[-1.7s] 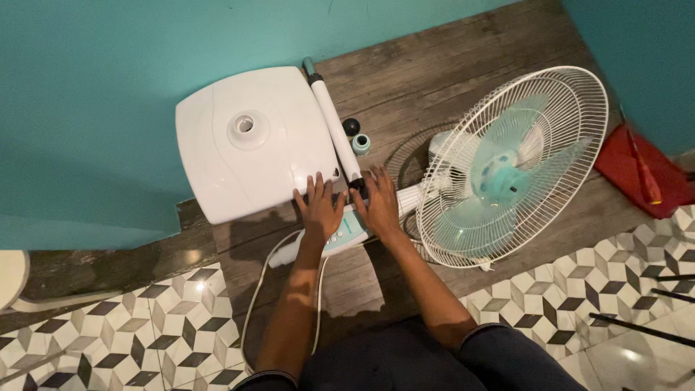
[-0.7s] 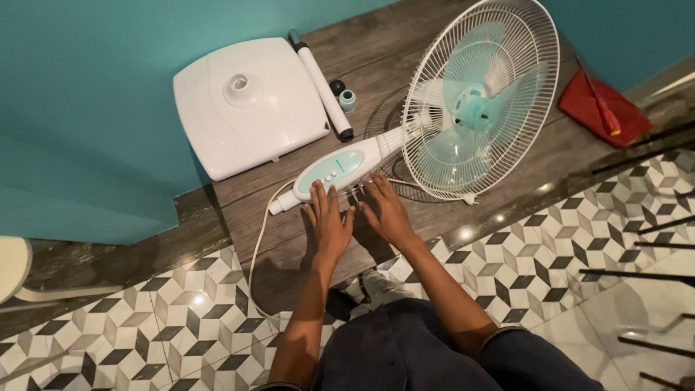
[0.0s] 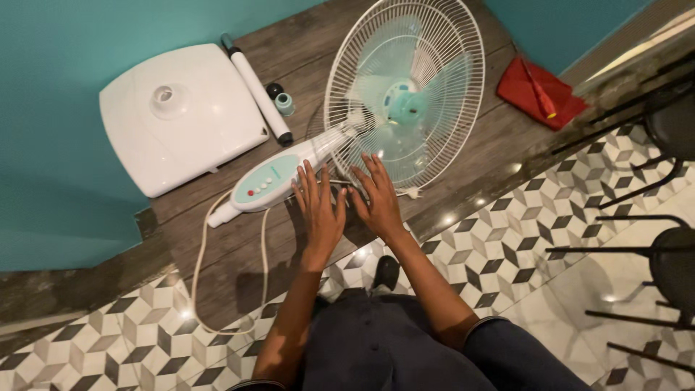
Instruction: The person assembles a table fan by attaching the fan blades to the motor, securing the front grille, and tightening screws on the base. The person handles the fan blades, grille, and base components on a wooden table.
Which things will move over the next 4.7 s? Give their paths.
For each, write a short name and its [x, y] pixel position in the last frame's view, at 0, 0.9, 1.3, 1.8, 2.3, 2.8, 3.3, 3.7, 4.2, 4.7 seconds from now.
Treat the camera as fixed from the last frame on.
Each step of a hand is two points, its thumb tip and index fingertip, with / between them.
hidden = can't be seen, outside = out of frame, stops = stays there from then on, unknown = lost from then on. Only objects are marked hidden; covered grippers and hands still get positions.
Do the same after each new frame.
translucent teal fan blade: [406, 106] [406, 106] [406, 106] [406, 106] [406, 106] [417, 106] [425, 106] [429, 106] [432, 105] [437, 108]
left hand: [344, 191]/[323, 164] [424, 159]/[405, 133] [422, 146]/[412, 117] [424, 135]/[402, 105] [421, 139]/[408, 102] [419, 139]/[407, 102] [421, 139]/[409, 103] [424, 138]/[415, 101] stops
right hand: [352, 190]/[353, 168] [438, 153]/[442, 132] [441, 140]/[448, 118] [436, 126]/[447, 105] [426, 118]/[434, 101] [421, 112]/[427, 108] [420, 113]/[429, 109] [421, 113]/[433, 114] [423, 115]/[430, 113] [432, 120]/[439, 114]

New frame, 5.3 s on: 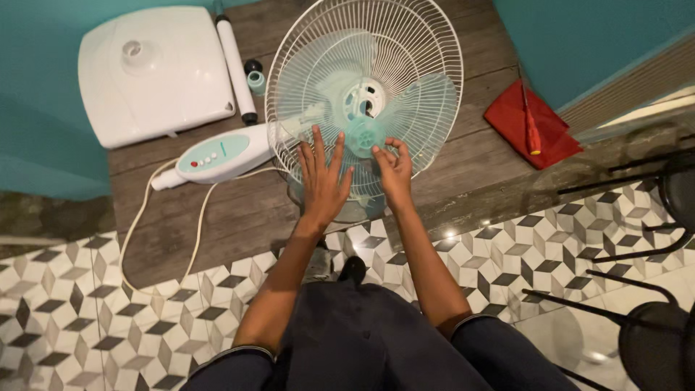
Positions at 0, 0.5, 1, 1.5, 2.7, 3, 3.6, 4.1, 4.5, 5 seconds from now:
translucent teal fan blade: [365, 138] [333, 158] [267, 159] [196, 159] [176, 153] [145, 106] [125, 49] [144, 59] [145, 60] [150, 45]
left hand: [351, 168]/[341, 134] [323, 186]/[308, 155] [264, 188]/[241, 158] [179, 188]/[155, 166] [133, 177]/[126, 165] [104, 135]/[94, 121] [121, 108]/[93, 87] [143, 117]/[118, 100] [149, 120]/[122, 102] [158, 126]/[129, 106]
right hand: [376, 150]/[384, 142] [350, 170]/[358, 158] [297, 176]/[304, 157] [236, 176]/[237, 155] [217, 188]/[209, 164] [198, 148]/[197, 131] [167, 89]/[165, 74] [175, 91]/[178, 80] [176, 90]/[179, 81] [195, 94]/[200, 84]

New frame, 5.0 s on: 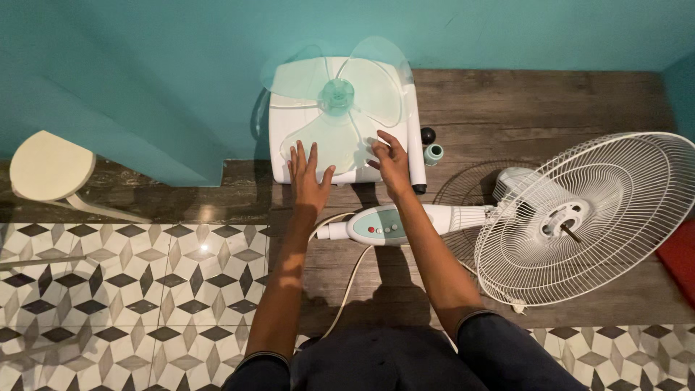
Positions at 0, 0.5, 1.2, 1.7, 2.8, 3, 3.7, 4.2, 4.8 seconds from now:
left hand: [333, 168]/[314, 143] [352, 194]/[335, 165] [367, 243]/[354, 213] [372, 257]/[364, 228] [499, 321]/[496, 291] [506, 323]/[502, 293] [516, 284]/[524, 251] [522, 263]/[542, 231] [541, 253]/[562, 214]
right hand: [375, 146]/[378, 135] [392, 171]/[392, 157] [388, 227]/[393, 208] [391, 248]/[397, 226] [523, 316]/[535, 293] [533, 316]/[545, 293] [540, 285]/[562, 269] [542, 277]/[567, 264] [557, 245]/[595, 230]

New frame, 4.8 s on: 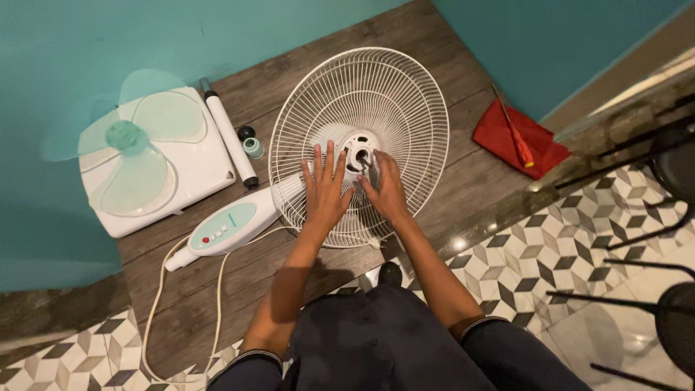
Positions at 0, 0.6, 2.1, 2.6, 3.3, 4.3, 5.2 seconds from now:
right hand: [359, 177]/[378, 150] [360, 171]/[371, 139] [364, 171]/[370, 140] [362, 173]/[366, 139] [357, 174]/[372, 136] stops

